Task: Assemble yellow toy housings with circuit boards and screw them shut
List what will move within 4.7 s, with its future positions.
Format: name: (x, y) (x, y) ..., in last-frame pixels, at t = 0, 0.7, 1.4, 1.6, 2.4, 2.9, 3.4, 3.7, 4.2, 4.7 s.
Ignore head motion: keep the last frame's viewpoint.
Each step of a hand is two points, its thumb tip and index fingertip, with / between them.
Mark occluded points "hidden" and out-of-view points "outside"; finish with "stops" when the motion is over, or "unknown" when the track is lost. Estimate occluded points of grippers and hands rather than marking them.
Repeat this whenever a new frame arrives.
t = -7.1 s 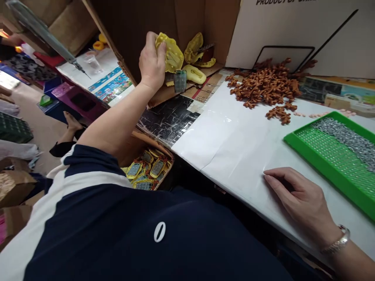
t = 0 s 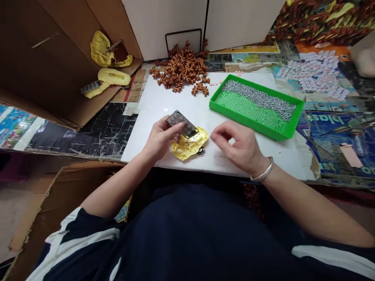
circuit board with grey keypad: (182, 124) (178, 131) (177, 130) (177, 130) (179, 132) (180, 133) (180, 135) (182, 135) (184, 135) (211, 126)
small round black speaker: (200, 151) (208, 143) (207, 143) (196, 153) (200, 147) stops
left hand: (191, 125)/(182, 126) (180, 135)/(175, 134) (181, 131)/(177, 133) (179, 129)/(176, 131) (182, 133)/(178, 137) (184, 134)/(178, 140) (185, 137)/(178, 141) (186, 138)/(179, 143) (184, 138)/(181, 142) (203, 147)/(194, 133)
right hand: (207, 136)/(207, 139) (208, 145)/(202, 141) (206, 142)/(206, 144) (196, 149)/(195, 153) (199, 145)/(199, 145) (202, 145)/(199, 149) (204, 141)/(201, 142) (202, 145)/(200, 147) (200, 140)/(197, 135) (207, 134)/(210, 134)

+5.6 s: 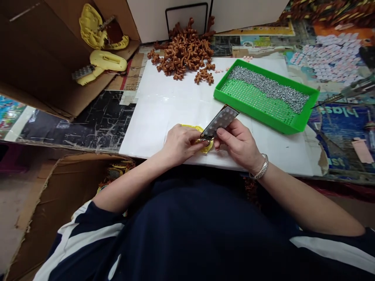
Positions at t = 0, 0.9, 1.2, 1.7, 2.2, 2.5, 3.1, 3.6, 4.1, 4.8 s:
circuit board with grey keypad: (220, 123) (216, 130) (214, 121) (211, 118) (206, 123) (203, 123) (199, 124) (197, 127) (198, 137) (198, 138)
left hand: (207, 141)/(195, 147) (202, 142)/(199, 144) (203, 137)/(199, 140) (203, 138)/(203, 137) (201, 142)/(200, 141) (201, 142)/(200, 143) (198, 145)/(203, 140) (189, 145)/(189, 117) (195, 153)/(185, 116) (193, 149)/(184, 115)
right hand: (217, 130)/(216, 130) (211, 136)/(211, 133) (211, 129)/(212, 123) (210, 122)/(203, 111) (206, 126)/(200, 119) (205, 126)/(200, 124) (205, 125)/(202, 126) (201, 125)/(198, 125) (201, 133)/(190, 126) (199, 133)/(189, 133)

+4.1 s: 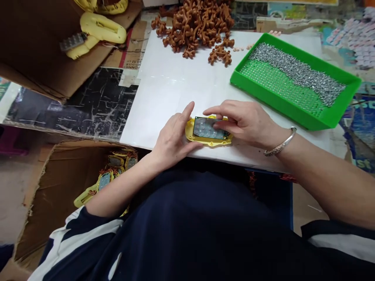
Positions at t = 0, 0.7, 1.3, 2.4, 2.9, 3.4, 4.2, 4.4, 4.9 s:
yellow toy housing: (208, 132) (206, 131) (206, 131) (216, 131) (217, 132) (240, 138) stops
circuit board with grey keypad: (210, 128) (209, 129) (209, 130) (218, 131) (218, 131) (241, 137) (240, 138) (240, 139) (237, 137)
small round black speaker: hidden hidden hidden (228, 132) (230, 133) (253, 140) stops
left hand: (206, 147)/(198, 102) (205, 143)/(197, 101) (205, 142)/(198, 101) (212, 139)/(211, 139) (211, 138)/(215, 140) (234, 144)/(237, 146) (234, 143)/(234, 148) (234, 145)/(230, 150) (231, 144)/(232, 148)
right hand: (213, 124)/(201, 115) (211, 124)/(199, 124) (208, 124)/(200, 126) unknown

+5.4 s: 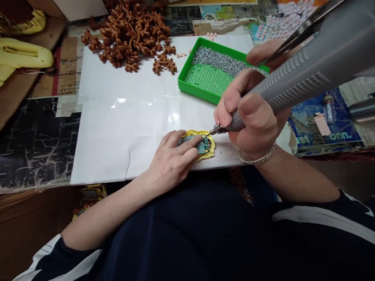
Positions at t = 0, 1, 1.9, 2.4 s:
yellow toy housing: (197, 145) (213, 139) (213, 139) (205, 145)
circuit board with grey keypad: (197, 144) (212, 137) (211, 139) (202, 143)
small round black speaker: (209, 144) (227, 137) (227, 138) hidden
grey electric screwdriver: hidden outside (369, 48) hidden
left hand: (192, 153)/(194, 157) (203, 146)/(210, 143) (207, 145)/(195, 101) (206, 145)/(191, 99)
right hand: (236, 97)/(253, 61) (350, 20)/(369, 6) unknown

